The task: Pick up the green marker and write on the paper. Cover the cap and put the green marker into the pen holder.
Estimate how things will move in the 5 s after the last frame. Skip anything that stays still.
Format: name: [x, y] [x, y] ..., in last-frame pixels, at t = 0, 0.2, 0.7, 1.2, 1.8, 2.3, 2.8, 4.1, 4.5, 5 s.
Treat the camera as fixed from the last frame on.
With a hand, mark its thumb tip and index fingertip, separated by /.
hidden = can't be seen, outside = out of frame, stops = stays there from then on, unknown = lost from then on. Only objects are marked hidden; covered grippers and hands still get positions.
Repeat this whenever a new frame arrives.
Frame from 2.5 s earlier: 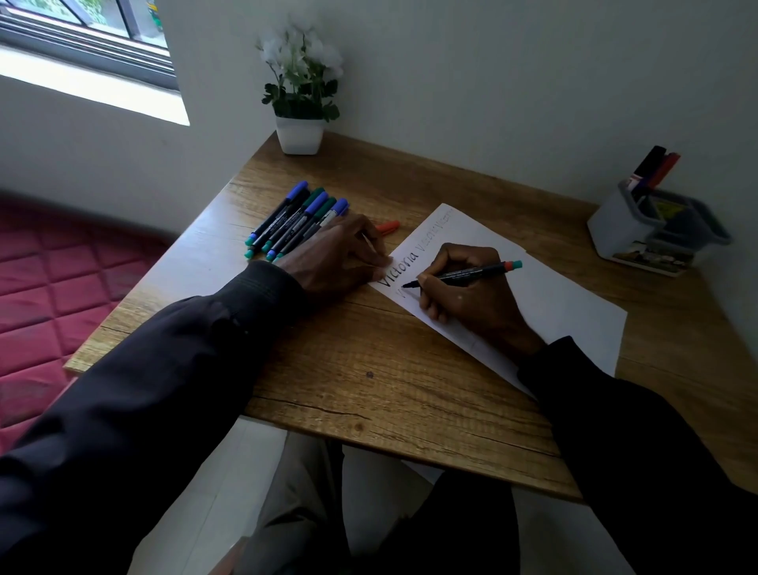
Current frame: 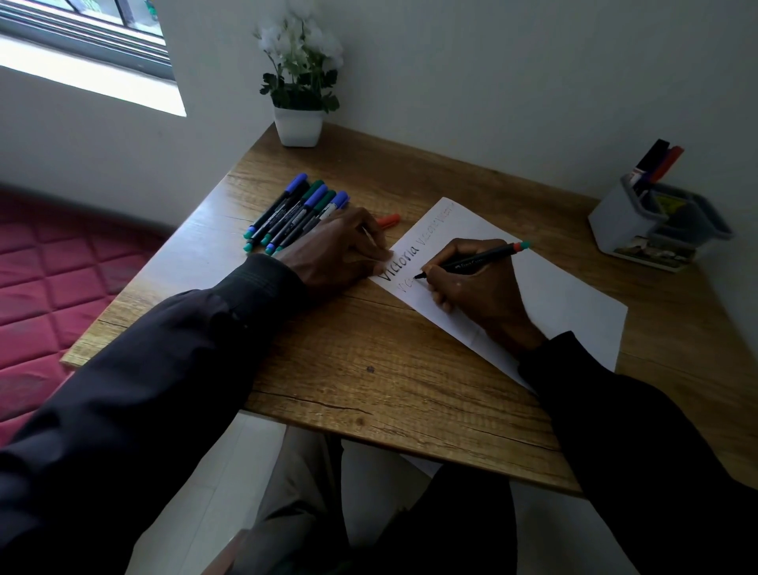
black marker with orange band and green end: [474, 260] [471, 259] [475, 255] [478, 253] [479, 251] [479, 251] [505, 243] [540, 226] [561, 228] [581, 238]
orange marker cap: [387, 222] [388, 222] [389, 221] [389, 221] [390, 220] [391, 221] [392, 222] [422, 205] [444, 205] [486, 224]
left hand: [385, 262]/[396, 253] [383, 264]/[392, 255] [384, 261]/[395, 251] [384, 263]/[392, 253] [384, 264]/[392, 255] [382, 262]/[389, 251] [381, 265]/[391, 256] [400, 210]/[403, 199] [410, 210]/[416, 194] [439, 223]/[457, 207]
right hand: [421, 263]/[427, 271] [424, 263]/[425, 267] [425, 255]/[429, 261] [429, 253]/[431, 259] [430, 253]/[432, 258] [432, 254]/[433, 258] [454, 240]/[451, 243] [476, 212]/[466, 213] [498, 207]/[486, 208] [504, 215]/[498, 216]

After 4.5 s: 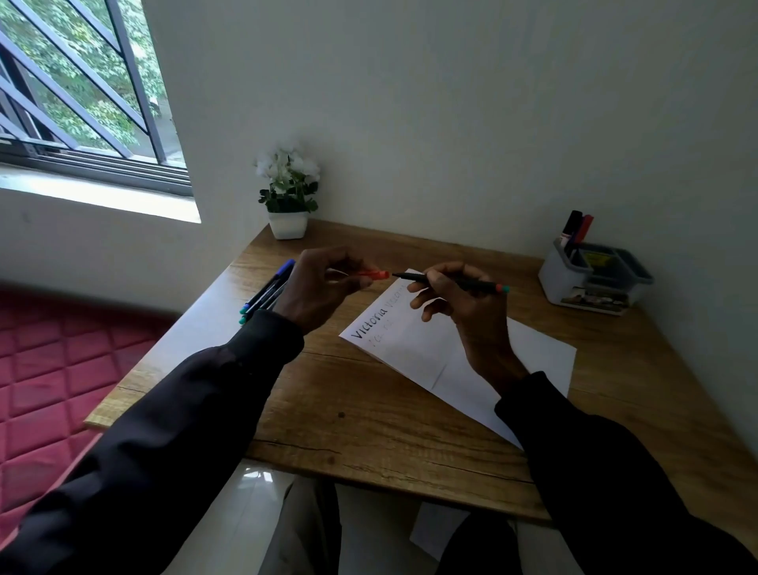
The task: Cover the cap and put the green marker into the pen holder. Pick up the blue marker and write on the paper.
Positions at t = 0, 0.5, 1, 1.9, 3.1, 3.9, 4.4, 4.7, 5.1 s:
black marker with orange band and green end: [451, 282] [453, 285] [447, 287] [565, 248] [586, 235] [581, 228] stops
orange marker cap: [374, 274] [393, 281] [408, 285] [584, 220] [589, 221] [583, 222] stops
blue permanent marker with white label: [302, 294] [302, 294] [302, 294] [302, 294] [302, 294] [302, 294] [318, 306] [329, 303] [365, 244]
blue marker cap: [319, 277] [319, 277] [319, 277] [319, 277] [319, 277] [319, 277] [328, 277] [334, 276] [342, 275]
left hand: [368, 280]/[372, 267] [388, 288]/[399, 274] [403, 290]/[409, 281] [443, 260]/[441, 252] [418, 268]/[421, 262] [275, 292]/[275, 285] [273, 291]/[273, 284] [279, 289]/[280, 283] [332, 279]/[336, 271]
right hand: [432, 272]/[424, 273] [435, 278]/[430, 279] [449, 283]/[447, 282] [558, 251]/[561, 249] [579, 240]/[581, 242] [354, 288]/[352, 283] [331, 304]/[311, 292] [340, 297]/[330, 296] [362, 256]/[356, 239]

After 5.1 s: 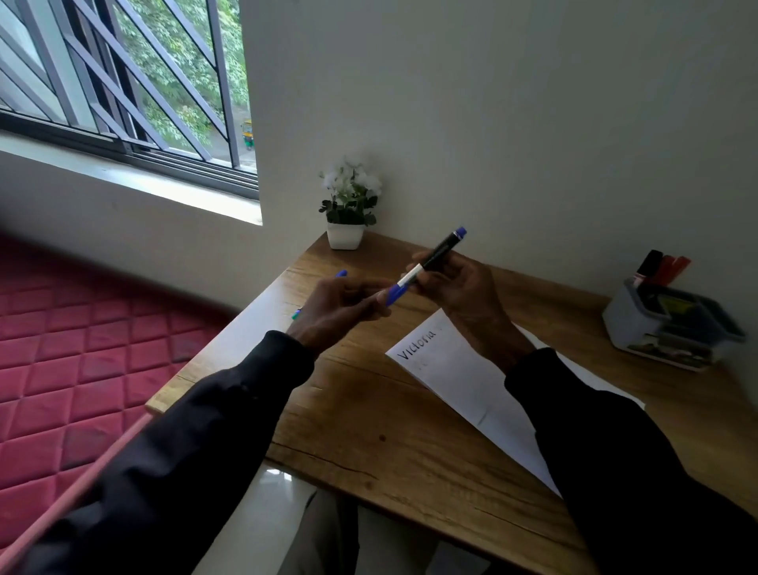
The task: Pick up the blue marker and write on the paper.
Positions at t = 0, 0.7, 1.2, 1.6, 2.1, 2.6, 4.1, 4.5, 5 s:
blue permanent marker with white label: [425, 266] [479, 295] [515, 302] [493, 329] [489, 333] [492, 336] [494, 331] stops
blue marker cap: [394, 293] [419, 305] [423, 299] [427, 317] stops
left hand: [388, 297]/[391, 289] [417, 313]/[421, 304] [426, 306]/[429, 299] [430, 318]/[436, 310] stops
right hand: [419, 277]/[416, 259] [455, 285]/[434, 304] [487, 294]/[483, 306] [464, 328]/[465, 329] [460, 331]/[462, 336] [463, 335]/[468, 340] [466, 327]/[470, 334] stops

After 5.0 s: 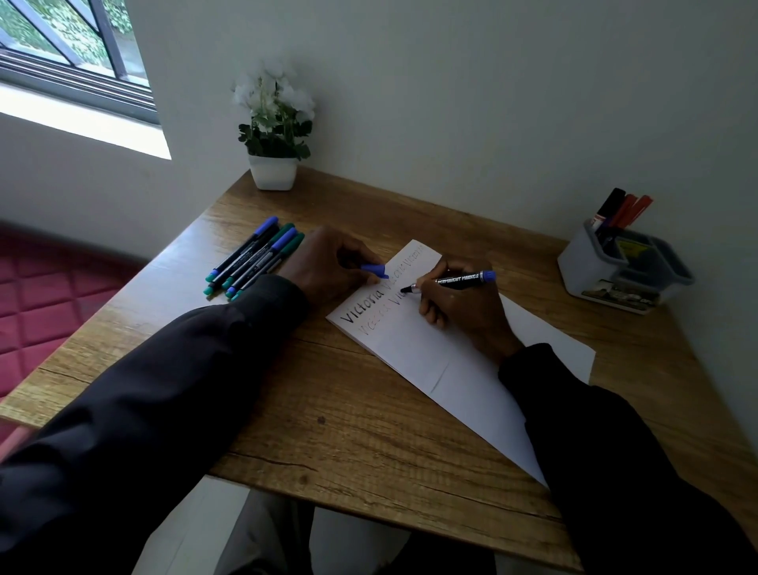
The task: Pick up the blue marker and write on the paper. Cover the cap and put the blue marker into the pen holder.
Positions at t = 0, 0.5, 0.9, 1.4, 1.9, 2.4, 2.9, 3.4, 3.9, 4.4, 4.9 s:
blue permanent marker with white label: [449, 282] [451, 279] [454, 275] [453, 274] [452, 273] [459, 272] [472, 266] [453, 272] [471, 263] [474, 251] [481, 268]
blue marker cap: [373, 269] [373, 270] [372, 270] [374, 271] [374, 271] [373, 271] [373, 271] [374, 271] [373, 270] [373, 254] [399, 262]
left hand: [372, 274]/[382, 262] [373, 274]/[382, 262] [372, 275]/[381, 263] [372, 277]/[382, 264] [372, 277]/[382, 265] [372, 276]/[381, 265] [373, 277]/[381, 266] [372, 276]/[381, 264] [373, 277]/[383, 265] [374, 266]/[381, 247] [396, 275]/[404, 258]
right hand: [418, 279]/[423, 288] [421, 276]/[425, 283] [424, 273]/[429, 280] [424, 273]/[428, 279] [425, 270]/[426, 276] [429, 269]/[431, 276] [444, 260]/[442, 267] [424, 270]/[425, 275] [443, 258]/[438, 264] [461, 240]/[438, 242] [473, 263]/[464, 265]

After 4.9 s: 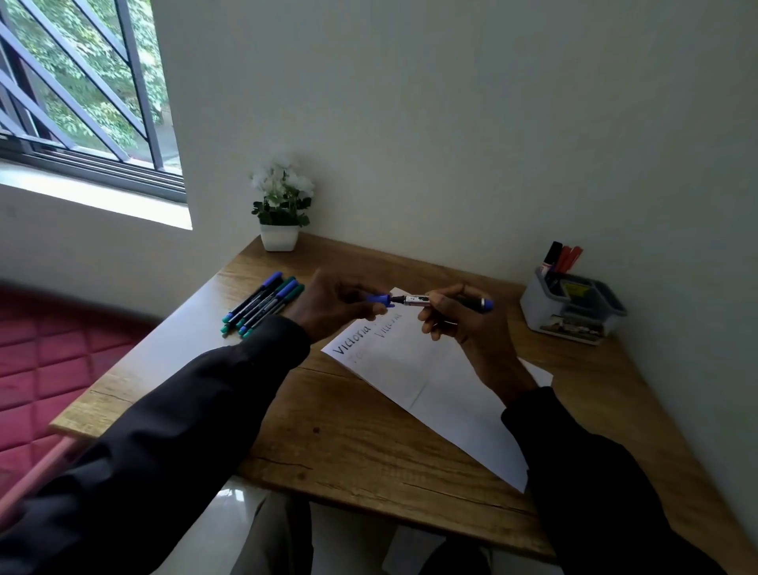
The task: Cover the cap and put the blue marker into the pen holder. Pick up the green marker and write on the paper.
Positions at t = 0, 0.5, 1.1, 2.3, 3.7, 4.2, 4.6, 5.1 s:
blue permanent marker with white label: [441, 301] [445, 304] [457, 312] [472, 282] [560, 279] [559, 270] [558, 278] [558, 278]
blue marker cap: [379, 300] [397, 300] [415, 302] [456, 258] [565, 264] stops
left hand: [377, 310]/[383, 297] [399, 309]/[405, 298] [418, 308]/[426, 300] [422, 272]/[426, 263] [426, 281]/[432, 276] [411, 281]/[419, 275] [360, 283]/[367, 275] [261, 284]/[268, 279]
right hand: [435, 297]/[428, 299] [443, 303]/[434, 298] [455, 303]/[443, 306] [477, 287]/[478, 287] [564, 278]/[572, 281] [550, 271]/[565, 271] [462, 290]/[465, 288] [342, 300]/[343, 294]

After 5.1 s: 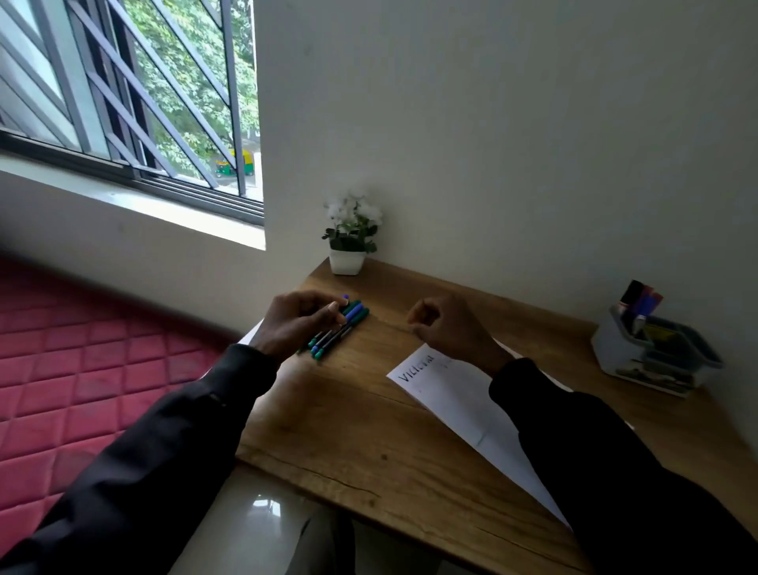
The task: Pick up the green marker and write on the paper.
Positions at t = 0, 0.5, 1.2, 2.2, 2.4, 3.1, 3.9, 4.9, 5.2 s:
green marker: [342, 334] [339, 336] [432, 294] [501, 316] [509, 311] [513, 328] stops
green marker cap: [360, 317] [381, 319] [412, 322] [461, 322] [460, 315] [443, 328] stops
left hand: [339, 309]/[343, 304] [320, 309]/[324, 305] [385, 312]/[386, 308] [453, 325]/[458, 327] [455, 318]/[458, 319] [442, 328]/[446, 326] stops
right hand: [408, 327]/[409, 321] [362, 328]/[349, 323] [431, 303]/[426, 287] [482, 307]/[461, 321] [495, 300]/[469, 312] [482, 331]/[481, 334] [472, 335]/[477, 340] [474, 333]/[476, 336] [476, 335]/[481, 341]

